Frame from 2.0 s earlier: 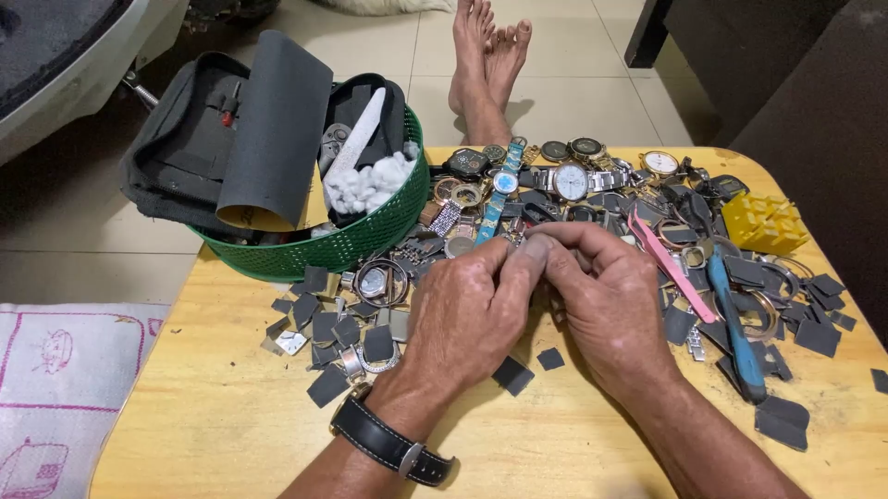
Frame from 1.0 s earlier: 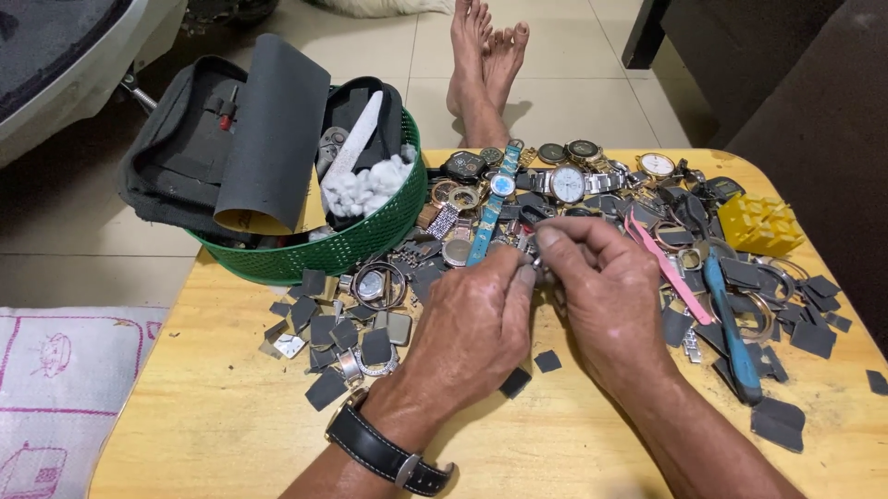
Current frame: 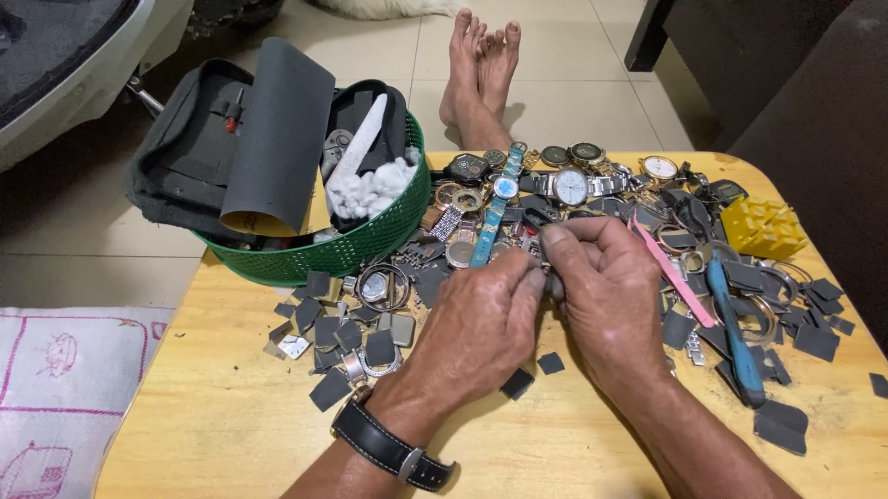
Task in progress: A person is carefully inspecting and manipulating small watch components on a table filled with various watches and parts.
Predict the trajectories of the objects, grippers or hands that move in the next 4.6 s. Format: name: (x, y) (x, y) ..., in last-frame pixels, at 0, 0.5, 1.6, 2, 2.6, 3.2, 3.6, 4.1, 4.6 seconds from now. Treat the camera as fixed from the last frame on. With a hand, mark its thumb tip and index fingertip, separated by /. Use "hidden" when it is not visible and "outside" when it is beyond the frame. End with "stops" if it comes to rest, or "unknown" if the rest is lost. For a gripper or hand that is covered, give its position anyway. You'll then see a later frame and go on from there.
small silver watch case: (542, 269) (534, 266) hidden hidden (529, 254) stops
right hand: (554, 232)/(553, 230) (539, 233)/(545, 238) (537, 240)/(547, 246) (546, 230)/(553, 239) (542, 250)/(541, 233) (543, 241)/(552, 243) (548, 240)/(554, 234) stops

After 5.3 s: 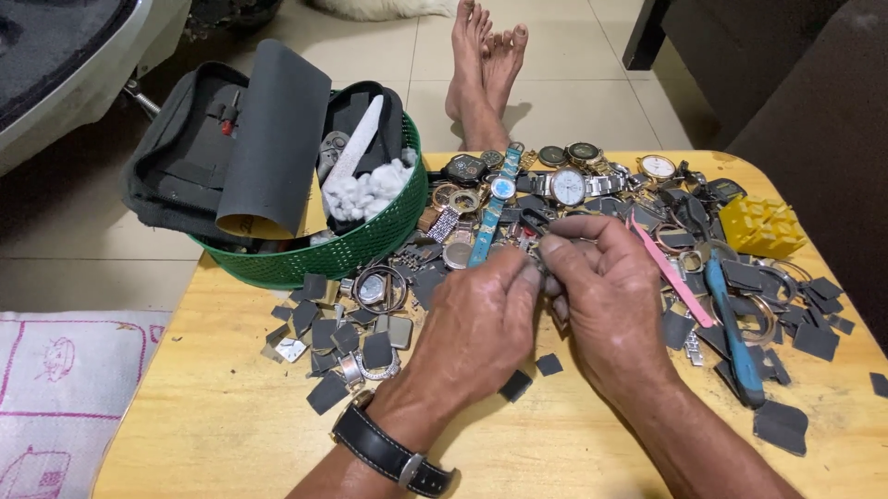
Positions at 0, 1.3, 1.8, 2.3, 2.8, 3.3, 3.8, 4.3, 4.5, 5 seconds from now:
small silver watch case: (536, 262) (520, 250) (532, 262) (540, 266) (540, 265) (537, 265) (534, 265) (526, 254) stops
left hand: (523, 270)/(545, 285) (499, 259)/(524, 271) (520, 274)/(543, 284) (524, 272)/(544, 285) (524, 271)/(546, 288) (521, 273)/(546, 284) (516, 271)/(542, 282) (517, 269)/(539, 280) (508, 264)/(533, 278) (516, 264)/(538, 277)
right hand: (553, 244)/(557, 226) (547, 247)/(558, 232) (545, 240)/(553, 226) (551, 237)/(554, 224) (551, 240)/(549, 231) (546, 237)/(549, 226) (547, 241)/(552, 229) (542, 243)/(537, 233) stops

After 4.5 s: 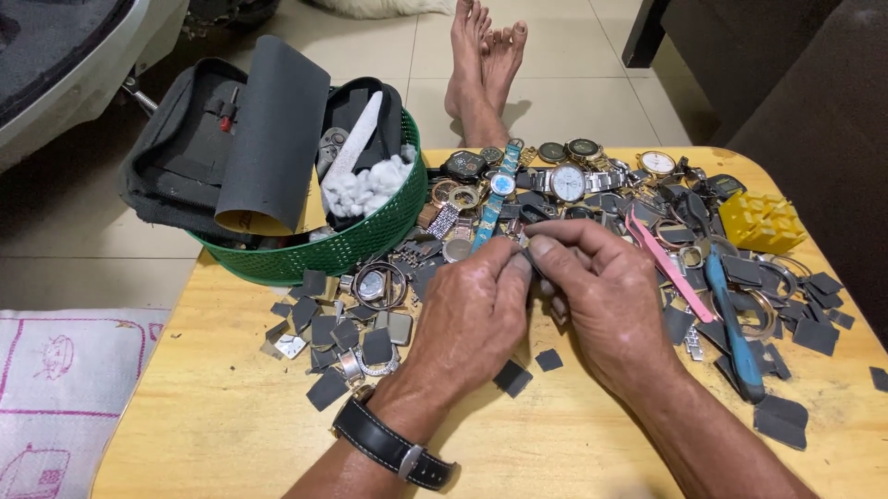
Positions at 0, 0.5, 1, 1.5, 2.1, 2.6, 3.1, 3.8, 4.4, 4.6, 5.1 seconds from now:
small silver watch case: (523, 244) (527, 243) (524, 242) (523, 243) (530, 255) (535, 260) (538, 261) (543, 263) (528, 248) (541, 263) (524, 244)
left hand: (508, 259)/(533, 273) (516, 259)/(538, 272) (515, 259)/(535, 279) (513, 260)/(531, 278) (513, 265)/(536, 279) (517, 265)/(539, 279) (519, 263)/(537, 277) (523, 272)/(547, 289) (512, 259)/(535, 276) stops
right hand: (539, 242)/(536, 228) (545, 242)/(540, 225) (542, 242)/(537, 226) (537, 244)/(533, 227) (541, 240)/(536, 226) (552, 239)/(544, 224) (544, 240)/(537, 224) (548, 228)/(551, 227) (541, 237)/(542, 234) (555, 227)/(555, 223) (544, 236)/(554, 237)

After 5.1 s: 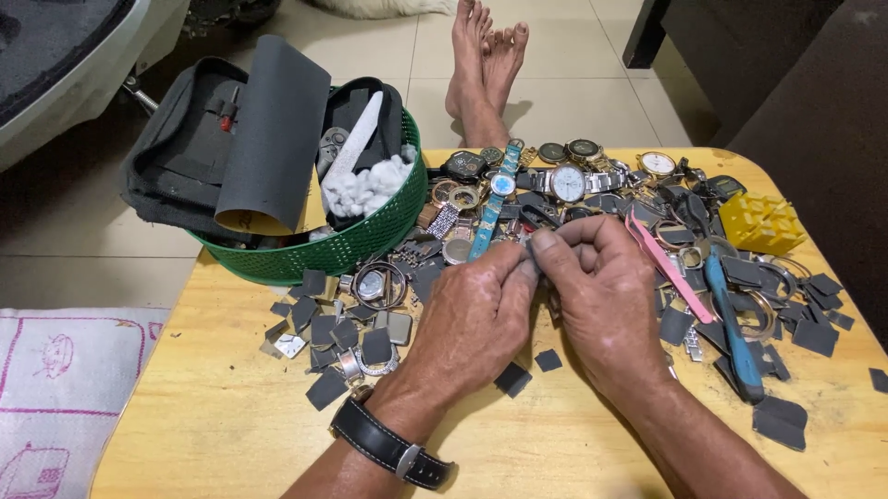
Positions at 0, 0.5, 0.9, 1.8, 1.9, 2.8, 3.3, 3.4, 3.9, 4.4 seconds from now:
small silver watch case: (526, 245) (526, 244) (531, 249) (542, 258) (543, 258) (545, 266) (544, 264) (533, 252) (534, 252) hidden
right hand: (546, 237)/(556, 238) (548, 236)/(547, 234) (543, 234)/(557, 240) (559, 233)/(564, 219) (565, 233)/(568, 218) (561, 229)/(566, 217) (557, 228)/(565, 223) (546, 234)/(559, 228) (547, 228)/(547, 227) (539, 237)/(540, 230)

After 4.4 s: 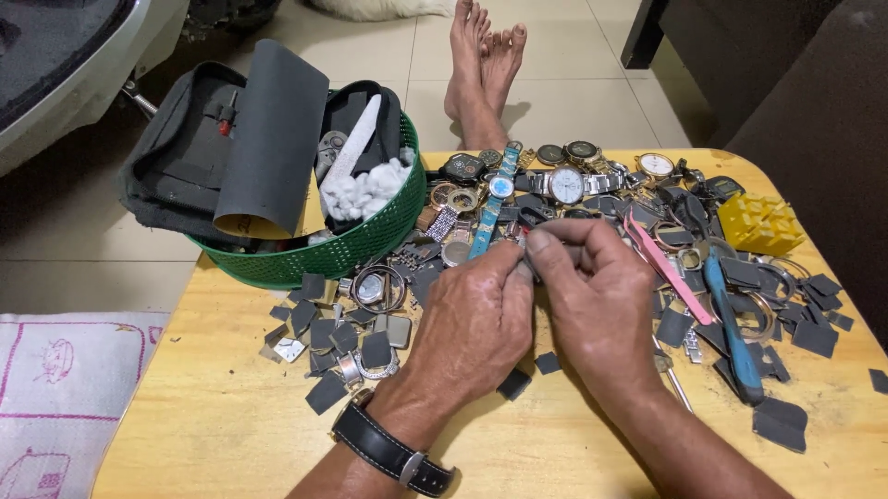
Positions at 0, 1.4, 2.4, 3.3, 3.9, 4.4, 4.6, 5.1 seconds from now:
small dark sandpaper piece: (531, 262) (550, 256) (544, 253) (540, 247) (535, 254) (538, 251) (543, 242) (542, 253)
left hand: (509, 270)/(538, 280) (518, 255)/(530, 277) (517, 264)/(542, 285) (535, 263)/(530, 307) (524, 272)/(535, 282) (530, 279)/(546, 284) (527, 272)/(539, 280) (525, 268)/(538, 288)
right hand: (536, 239)/(537, 233) (568, 229)/(566, 217) (553, 237)/(554, 217) (548, 246)/(544, 216) (543, 249)/(538, 234) (548, 244)/(541, 232) (553, 236)/(550, 218) (550, 237)/(544, 237)

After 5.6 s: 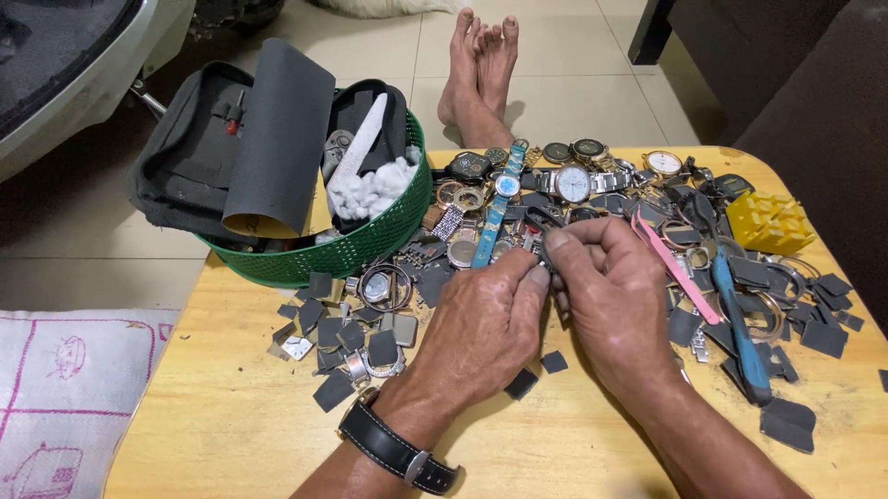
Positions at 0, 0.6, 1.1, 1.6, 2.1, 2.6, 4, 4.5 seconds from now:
small silver watch case: (541, 262) (544, 260) (539, 259) (527, 248) (527, 247) (534, 264) hidden (530, 247)
left hand: (530, 268)/(549, 291) (526, 268)/(545, 290) (527, 268)/(548, 286) (517, 268)/(534, 286) (534, 274)/(538, 294) (535, 277)/(535, 303) (535, 275)/(540, 301) (530, 273)/(542, 295)
right hand: (554, 240)/(554, 239) (562, 237)/(560, 235) (553, 241)/(553, 232) (552, 237)/(553, 221) (546, 252)/(544, 225) (547, 252)/(538, 228) (550, 254)/(543, 233) (547, 259)/(537, 240)

